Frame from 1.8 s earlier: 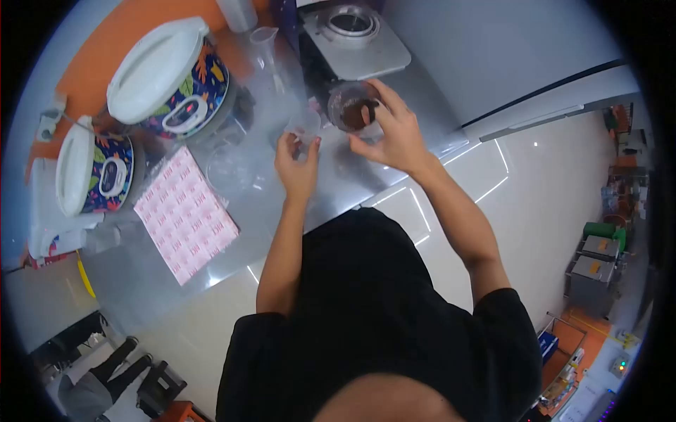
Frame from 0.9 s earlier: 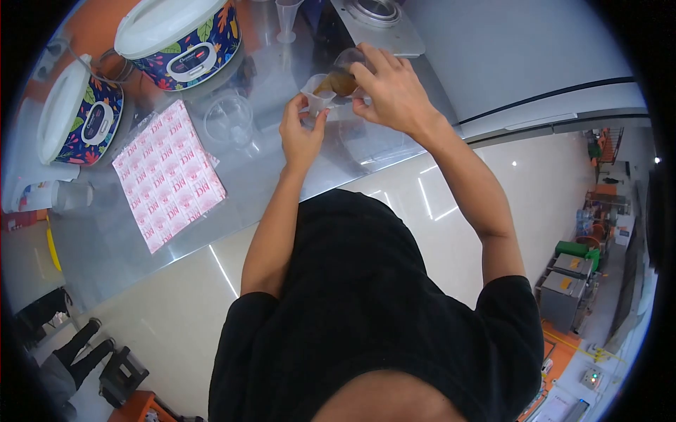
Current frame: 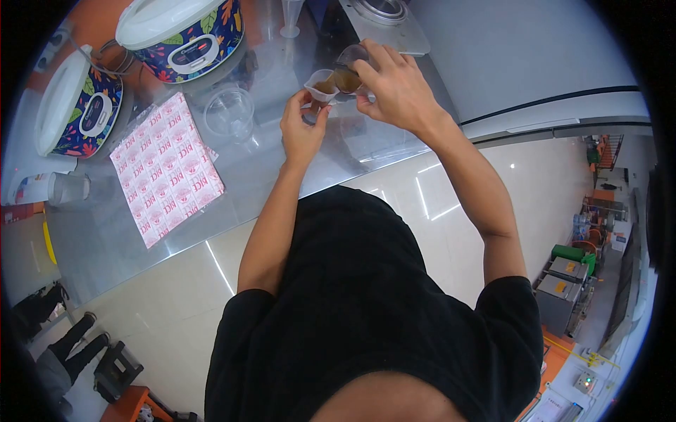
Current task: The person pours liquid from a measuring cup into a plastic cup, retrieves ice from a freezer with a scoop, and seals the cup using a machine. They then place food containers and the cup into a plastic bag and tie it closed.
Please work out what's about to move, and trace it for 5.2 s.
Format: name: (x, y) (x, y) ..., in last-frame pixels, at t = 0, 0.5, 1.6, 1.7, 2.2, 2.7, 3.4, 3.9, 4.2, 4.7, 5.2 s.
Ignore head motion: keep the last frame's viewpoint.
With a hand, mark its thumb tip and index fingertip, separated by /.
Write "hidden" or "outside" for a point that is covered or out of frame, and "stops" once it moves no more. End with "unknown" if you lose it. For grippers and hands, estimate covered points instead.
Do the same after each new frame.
clear measuring jug with black stirrer: (354, 70) (354, 71) (369, 66) (370, 65) (370, 70) (369, 70) (338, 69) (338, 68) (337, 68) (343, 68) (344, 63)
small conical measuring cup: (320, 91) (320, 91) (278, 95) (274, 95) (265, 92) (304, 91) (307, 96) (307, 95) (308, 94) (291, 93) (264, 96)
left hand: (329, 105)/(308, 88) (328, 105)/(310, 88) (294, 95)/(286, 94) (288, 93)/(282, 93) (271, 88)/(274, 87) (313, 102)/(289, 91) (317, 106)/(295, 94) (317, 107)/(297, 93) (316, 106)/(298, 94) (311, 103)/(291, 92) (274, 91)/(271, 91)
right hand: (365, 91)/(361, 66) (365, 91)/(361, 67) (365, 86)/(387, 71) (366, 85)/(388, 71) (366, 89)/(381, 66) (366, 91)/(384, 77) (354, 88)/(342, 63) (354, 85)/(342, 62) (354, 84)/(341, 62) (343, 91)/(355, 70) (342, 78)/(360, 65)

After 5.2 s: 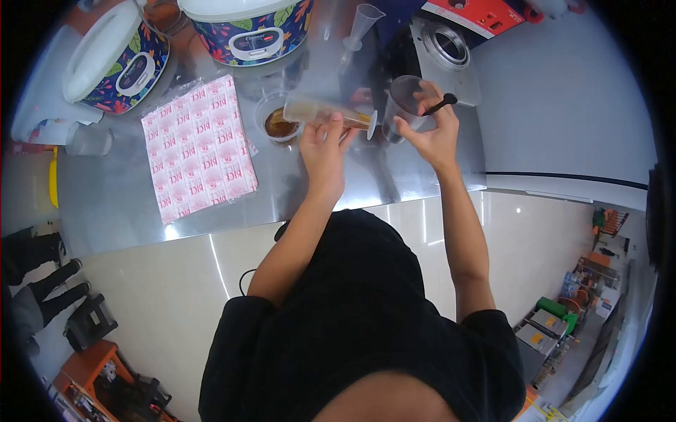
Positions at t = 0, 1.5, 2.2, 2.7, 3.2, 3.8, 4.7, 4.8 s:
clear measuring jug with black stirrer: (408, 102) (478, 183) (569, 201) (626, 221) (627, 125) (623, 122) (616, 117) (616, 117)
small conical measuring cup: (327, 115) (382, 66) (382, 66) (382, 66) (382, 66) (382, 66) hidden hidden
clear plastic drink cup: (280, 118) (280, 118) (280, 118) (280, 118) (280, 118) (280, 118) (534, 204) (542, 209)
glass fridge door: hidden (594, 186) (612, 178) (616, 248) (604, 253) (592, 239) (599, 174) (599, 168)
left hand: (339, 112)/(333, 109) (487, 208)/(486, 163) (574, 230)/(587, 180) (624, 241)/(639, 207) (627, 140)/(628, 114) (528, 201)/(522, 188) unknown
right hand: (401, 116)/(422, 109) (491, 208)/(506, 180) (582, 202)/(575, 197) (571, 273)/(569, 249) (538, 286)/(542, 269) (564, 256)/(569, 247) unknown

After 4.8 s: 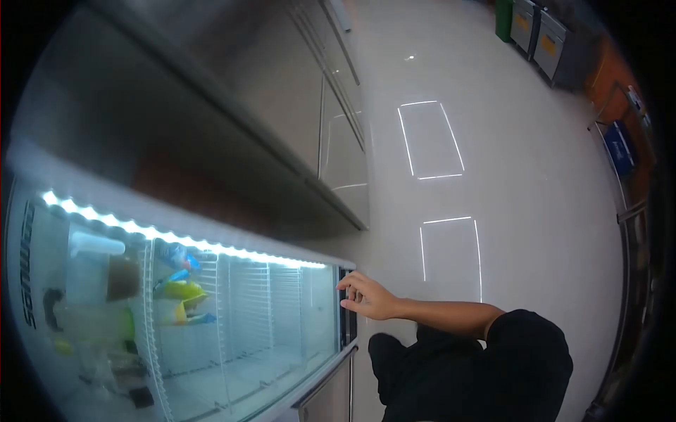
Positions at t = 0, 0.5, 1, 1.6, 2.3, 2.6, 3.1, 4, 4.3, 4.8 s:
clear plastic drink cup: (322, 298) (370, 121) (369, 12) outside outside (351, 26) (352, 53) stops
stainless steel freezer door: hidden (337, 93) (337, 93) (342, 41) (368, 58) stops
left hand: (321, 410)/(309, 409) (384, 127)/(354, 128) (378, 16)/(363, 15) outside outside (352, 26)/(350, 30) (352, 54)/(352, 57) (353, 57)/(355, 62) stops
right hand: (350, 284)/(345, 271) (449, 155)/(454, 157) (400, 35)/(403, 36) (325, 4)/(325, 2) (373, 13)/(373, 16) (335, 52)/(335, 54) (328, 62)/(325, 65) (337, 70)/(333, 72) (320, 65)/(316, 68) (321, 65)/(316, 64)

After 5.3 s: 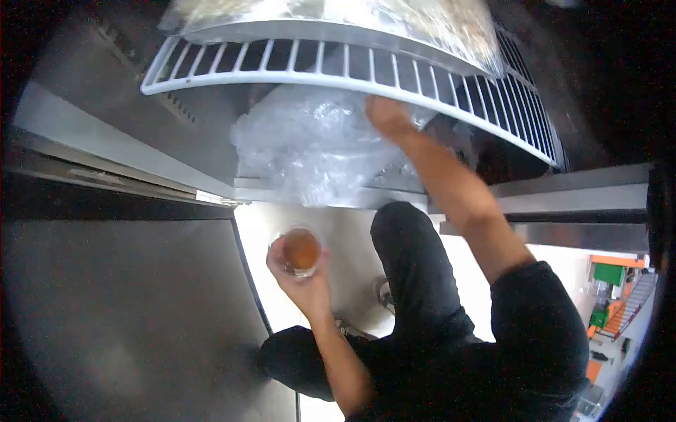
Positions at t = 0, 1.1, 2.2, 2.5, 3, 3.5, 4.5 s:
clear plastic drink cup: (300, 252) (303, 251) (290, 258) (292, 259) (290, 257) (296, 251) (325, 230)
metal ice scoop: hidden hidden (277, 158) (273, 150) (264, 152) (287, 127) (380, 226)
left hand: (326, 245)/(276, 239) (330, 248)/(281, 239) (319, 253)/(271, 247) (320, 254)/(272, 248) (319, 252)/(268, 247) (326, 245)/(273, 237) (348, 232)/(303, 212)
right hand: (369, 93)/(372, 91) (337, 85)/(336, 74) (285, 158)/(294, 166) (285, 152)/(289, 156) (273, 162)/(268, 160) (301, 147)/(293, 127) (414, 213)/(419, 203)

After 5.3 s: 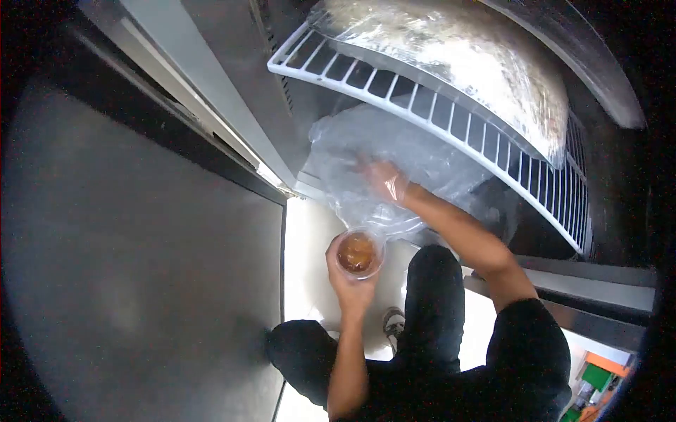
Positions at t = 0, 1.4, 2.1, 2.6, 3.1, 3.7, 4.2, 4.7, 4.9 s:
clear plastic drink cup: (357, 254) (332, 262) (342, 257) (353, 252) (381, 252) (365, 248) (348, 253) (330, 256) (331, 258)
metal ice scoop: (349, 161) (375, 220) (414, 174) (443, 165) (417, 261) (435, 152) (357, 158) (342, 180) (357, 193)
left hand: (382, 257)/(343, 234) (362, 262)/(311, 246) (374, 260)/(322, 238) (382, 255)/(335, 231) (395, 259)/(367, 229) (391, 253)/(350, 228) (376, 252)/(329, 234) (353, 250)/(312, 247) (353, 252)/(314, 251)
right hand: (362, 176)/(350, 161) (405, 217)/(392, 210) (436, 167)/(432, 163) (471, 177)/(468, 174) (449, 262)/(446, 249) (449, 174)/(452, 164) (376, 163)/(375, 152) (363, 175)/(354, 169) (379, 187)/(364, 179)

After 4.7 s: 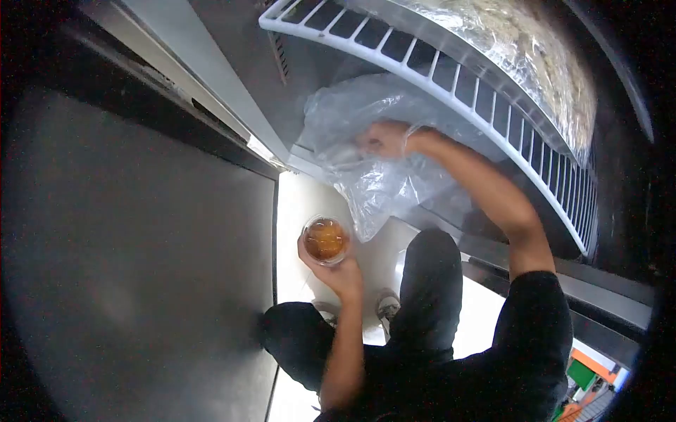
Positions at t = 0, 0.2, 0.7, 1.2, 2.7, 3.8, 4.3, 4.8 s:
clear plastic drink cup: (325, 239) (327, 242) (330, 241) (332, 239) (354, 231) (349, 228) (352, 229) (345, 229)
metal ice scoop: (340, 154) (358, 170) (396, 174) (376, 183) (363, 196) (364, 187) (365, 196) (360, 193)
left hand: (352, 234)/(306, 229) (351, 235)/(308, 233) (349, 233)/(309, 231) (352, 232)/(313, 228) (371, 225)/(339, 221) (363, 222)/(336, 217) (366, 223)/(338, 220) (360, 223)/(332, 221)
right hand: (364, 150)/(354, 143) (382, 164)/(366, 155) (422, 167)/(418, 157) (401, 177)/(392, 166) (386, 188)/(372, 186) (388, 177)/(375, 172) (388, 189)/(376, 186) (384, 190)/(367, 187)

